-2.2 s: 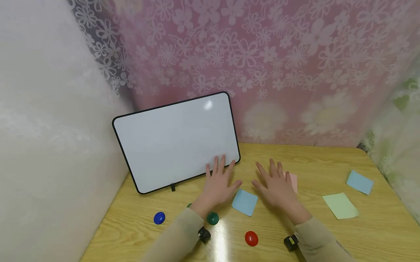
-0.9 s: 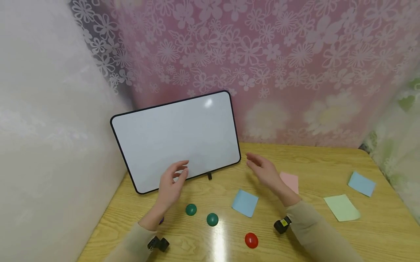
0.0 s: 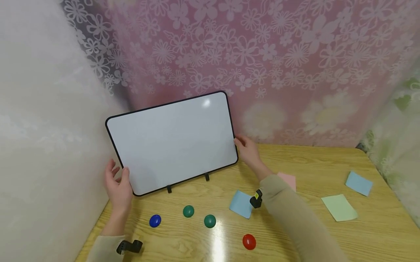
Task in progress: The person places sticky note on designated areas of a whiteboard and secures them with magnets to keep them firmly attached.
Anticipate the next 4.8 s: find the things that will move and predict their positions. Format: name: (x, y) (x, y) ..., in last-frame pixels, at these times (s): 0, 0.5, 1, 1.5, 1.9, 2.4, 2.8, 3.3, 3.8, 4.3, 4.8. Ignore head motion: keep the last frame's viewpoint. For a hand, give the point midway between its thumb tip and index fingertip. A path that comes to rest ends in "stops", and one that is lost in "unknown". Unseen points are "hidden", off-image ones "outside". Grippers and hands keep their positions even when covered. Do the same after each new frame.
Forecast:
black-framed whiteboard: (175, 143) (175, 143) (174, 143) (175, 143) (176, 142) (180, 141) (186, 140) (195, 138) (206, 137) (218, 135) (228, 133)
left hand: (124, 162) (128, 166) (130, 169) (131, 170) (132, 169) (136, 166) (141, 164) (149, 160) (160, 156) (170, 151) (178, 145)
right hand: (239, 137) (238, 136) (238, 138) (239, 139) (240, 140) (244, 142) (250, 143) (258, 145) (267, 146) (278, 147) (286, 148)

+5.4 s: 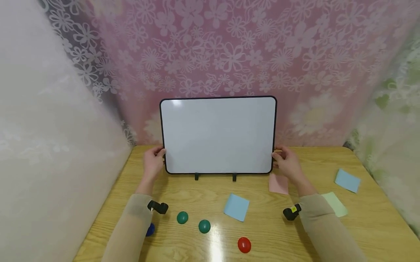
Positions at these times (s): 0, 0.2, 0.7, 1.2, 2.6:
left hand: (170, 148) (169, 147) (167, 146) (167, 146) (177, 175)
right hand: (276, 150) (275, 151) (273, 152) (274, 153) (305, 170)

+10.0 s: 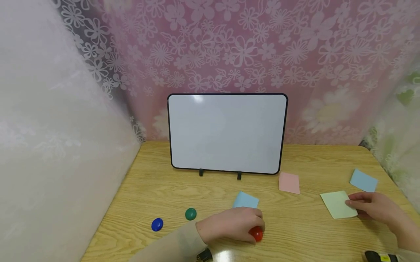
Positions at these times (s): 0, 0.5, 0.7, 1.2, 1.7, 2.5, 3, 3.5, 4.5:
red round magnet: (257, 233) (255, 229) (253, 226) (250, 219) (244, 213) (233, 203) (228, 200) (222, 198) (214, 194)
light green sticky note: (339, 205) (333, 200) (330, 198) (323, 194) (317, 192) (302, 185) (293, 183) (289, 181) (281, 181)
left hand: (264, 237) (261, 232) (261, 228) (257, 222) (250, 215) (240, 205) (235, 202) (230, 200) (222, 197)
right hand: (350, 200) (346, 196) (344, 193) (338, 190) (333, 188) (316, 182) (306, 180) (302, 178) (294, 177)

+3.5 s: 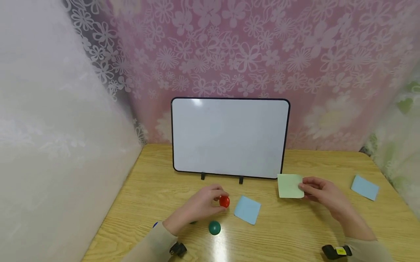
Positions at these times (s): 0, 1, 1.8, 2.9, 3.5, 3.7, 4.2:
red round magnet: (224, 202) (216, 197) (207, 186) (198, 164) (197, 156) (196, 155) (193, 151)
light green sticky note: (291, 186) (283, 185) (259, 175) (223, 161) (211, 157) (208, 157) (206, 152)
left hand: (232, 203) (224, 200) (215, 188) (206, 166) (205, 159) (203, 158) (201, 154)
right hand: (304, 183) (296, 181) (271, 173) (237, 160) (224, 155) (221, 155) (219, 150)

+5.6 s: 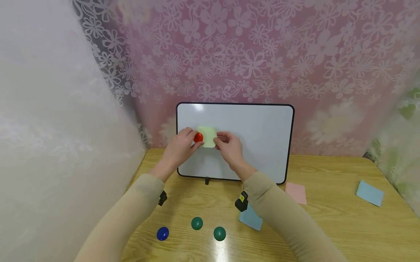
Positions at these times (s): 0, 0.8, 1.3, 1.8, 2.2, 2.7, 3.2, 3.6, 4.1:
red round magnet: (198, 138) (196, 123) (193, 117) (197, 116) stops
light green sticky note: (207, 137) (201, 126) (198, 123) stops
left hand: (204, 140) (202, 124) (199, 118) (202, 116) stops
right hand: (219, 136) (211, 124) (211, 121) (211, 120) (211, 119) (210, 120) (210, 120) (210, 120) (215, 120)

